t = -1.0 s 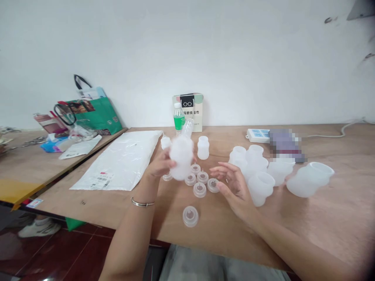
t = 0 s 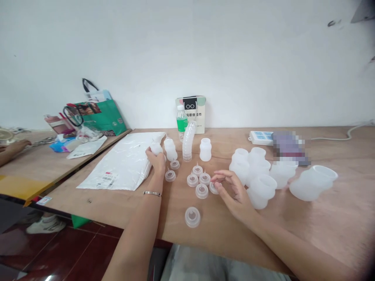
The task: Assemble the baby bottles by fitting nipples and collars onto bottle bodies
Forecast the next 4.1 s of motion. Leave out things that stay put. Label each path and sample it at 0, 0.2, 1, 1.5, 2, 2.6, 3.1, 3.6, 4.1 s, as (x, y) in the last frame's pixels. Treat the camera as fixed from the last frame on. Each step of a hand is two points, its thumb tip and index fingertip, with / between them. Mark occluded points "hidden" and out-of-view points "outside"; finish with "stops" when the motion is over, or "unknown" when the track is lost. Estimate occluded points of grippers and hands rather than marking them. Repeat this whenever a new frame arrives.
frosted baby bottle body: (206, 150) (206, 150) (206, 149) (191, 154) (191, 189) (192, 189) (197, 184) stops
clear nipple with collar: (202, 190) (202, 190) (204, 193) (214, 180) (216, 185) (216, 184) (219, 181) (221, 186) (217, 182)
left hand: (161, 153)/(152, 146) (158, 151)/(147, 142) (211, 150)/(206, 140) (197, 158)/(200, 145) (193, 190)/(208, 190) (193, 187)/(204, 189) (197, 193)/(208, 179) (198, 197)/(210, 182) (198, 193)/(209, 178)
right hand: (217, 183)/(215, 174) (216, 183)/(215, 174) (206, 199)/(201, 195) (215, 190)/(220, 179) (215, 196)/(224, 180) (213, 195)/(217, 176) (211, 190)/(212, 176) (209, 192)/(217, 183) (212, 193)/(214, 168)

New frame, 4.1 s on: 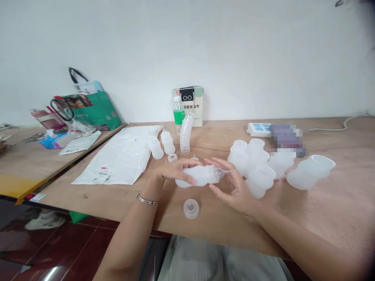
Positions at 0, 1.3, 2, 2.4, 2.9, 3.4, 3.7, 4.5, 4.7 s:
frosted baby bottle body: (195, 176) (189, 156) (192, 171) (195, 170) (191, 178) (206, 172) (188, 150) (152, 155) (155, 157)
clear nipple with collar: (216, 174) (203, 139) (213, 160) (215, 160) (214, 172) (228, 170) (202, 140) (144, 146) (149, 145)
left hand: (196, 185)/(207, 171) (191, 155)/(199, 148) (192, 169)/(204, 167) (199, 172)/(207, 168) (196, 177)/(205, 182) (208, 188)/(216, 166) (192, 160)/(189, 143) (155, 156)/(141, 151) (155, 158)/(149, 153)
right hand: (211, 185)/(213, 160) (215, 183)/(214, 155) (214, 180)/(214, 154) (216, 173)/(220, 152) (211, 183)/(212, 164) (217, 178)/(227, 160) (220, 171)/(228, 153) (216, 174)/(215, 166) (220, 173)/(222, 161)

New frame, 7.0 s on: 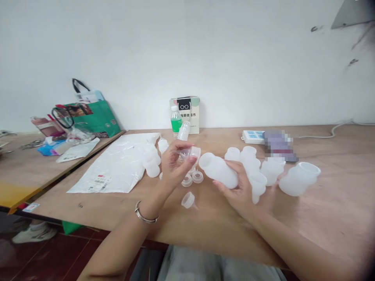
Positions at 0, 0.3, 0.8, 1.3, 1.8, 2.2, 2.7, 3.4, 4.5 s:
frosted baby bottle body: (219, 170) (214, 174) (214, 176) (216, 173) (215, 179) (213, 180) (215, 178) (216, 174) (208, 188)
clear nipple with collar: (191, 155) (191, 163) (191, 163) (192, 162) (193, 162) (193, 163) (196, 159) (199, 155) (197, 170)
left hand: (195, 157)/(192, 149) (199, 165)/(192, 160) (198, 159)/(190, 162) (196, 161)/(194, 161) (196, 173)/(198, 159) (195, 173)/(200, 146) (197, 167)/(203, 149) (188, 157)/(202, 153) (208, 184)/(220, 176)
right hand: (215, 179)/(223, 162) (210, 182)/(214, 164) (210, 182)/(211, 170) (212, 179)/(214, 166) (216, 169)/(208, 173) (216, 169)/(210, 171) (218, 169)/(208, 171) (221, 166)/(212, 168) (201, 200)/(197, 176)

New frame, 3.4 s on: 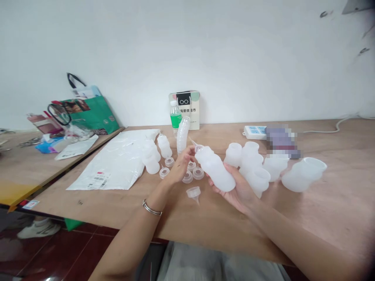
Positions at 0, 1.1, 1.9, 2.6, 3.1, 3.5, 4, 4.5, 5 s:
frosted baby bottle body: (217, 170) (208, 184) (169, 156) (147, 175) stops
clear nipple with collar: (199, 151) (197, 166) (156, 143) (140, 165) stops
frosted baby bottle body: (258, 180) (258, 180) (258, 180) (258, 180) (258, 180) (249, 184) (215, 171) (216, 171) (213, 180)
clear nipple with collar: (194, 193) (194, 193) (194, 193) (194, 193) (194, 193) (195, 185) (202, 152) (202, 156) (201, 171)
left hand: (187, 153)/(202, 149) (209, 180)/(221, 172) (171, 148)/(169, 143) (153, 167)/(141, 168) (176, 197)/(188, 189) (192, 192)/(199, 186) (206, 157)/(204, 149) (207, 165)/(202, 150) (219, 187)/(210, 169)
right hand: (222, 162)/(212, 164) (201, 197)/(197, 172) (209, 181)/(213, 165) (209, 186)/(206, 182) (261, 187)/(287, 175) (241, 189)/(250, 181) (207, 174)/(211, 164) (210, 178)/(212, 166) (209, 191)/(207, 171)

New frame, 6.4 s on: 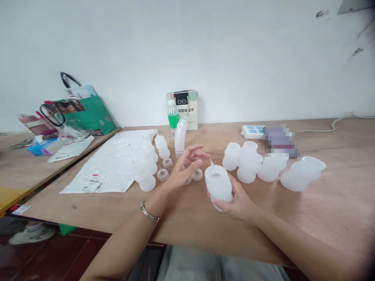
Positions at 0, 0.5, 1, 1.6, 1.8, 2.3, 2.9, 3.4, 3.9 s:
frosted baby bottle body: (219, 187) (221, 202) (224, 207) (230, 215) (229, 220) (220, 209) (219, 203) (201, 145) (199, 144)
clear nipple with collar: (215, 172) (205, 171) (203, 174) (205, 182) (204, 186) (202, 179) (204, 174) (197, 132) (198, 134)
left hand: (200, 167)/(205, 148) (209, 180)/(218, 172) (209, 175)/(225, 176) (217, 201)/(238, 196) (216, 204)/(238, 199) (214, 193)/(228, 198) (221, 199)/(225, 186) (209, 137)/(200, 132) (207, 139)/(194, 125)
right hand: (209, 197)/(206, 178) (212, 199)/(204, 198) (215, 200)/(203, 200) (231, 213)/(209, 217) (228, 219)/(204, 222) (214, 218)/(213, 223) (216, 207)/(201, 199) (211, 176)/(211, 170) (209, 181)/(207, 180)

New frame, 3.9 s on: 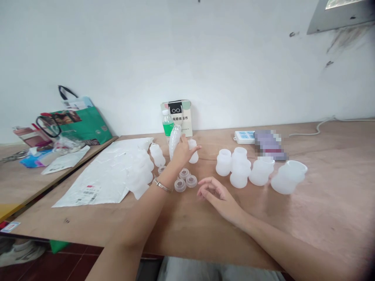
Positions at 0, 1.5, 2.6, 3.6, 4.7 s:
frosted baby bottle body: (223, 162) (217, 163) (217, 176) stops
clear nipple with collar: (180, 185) hidden (192, 174) (192, 177) (194, 175)
left hand: (200, 146)/(187, 133) (222, 161)/(220, 151) (193, 178)/(191, 174) (197, 188)/(198, 162) (194, 179)/(196, 162)
right hand: (200, 188)/(200, 187) (210, 192)/(206, 196) (221, 176)/(222, 171) (223, 171)/(222, 171) (224, 172)/(224, 169)

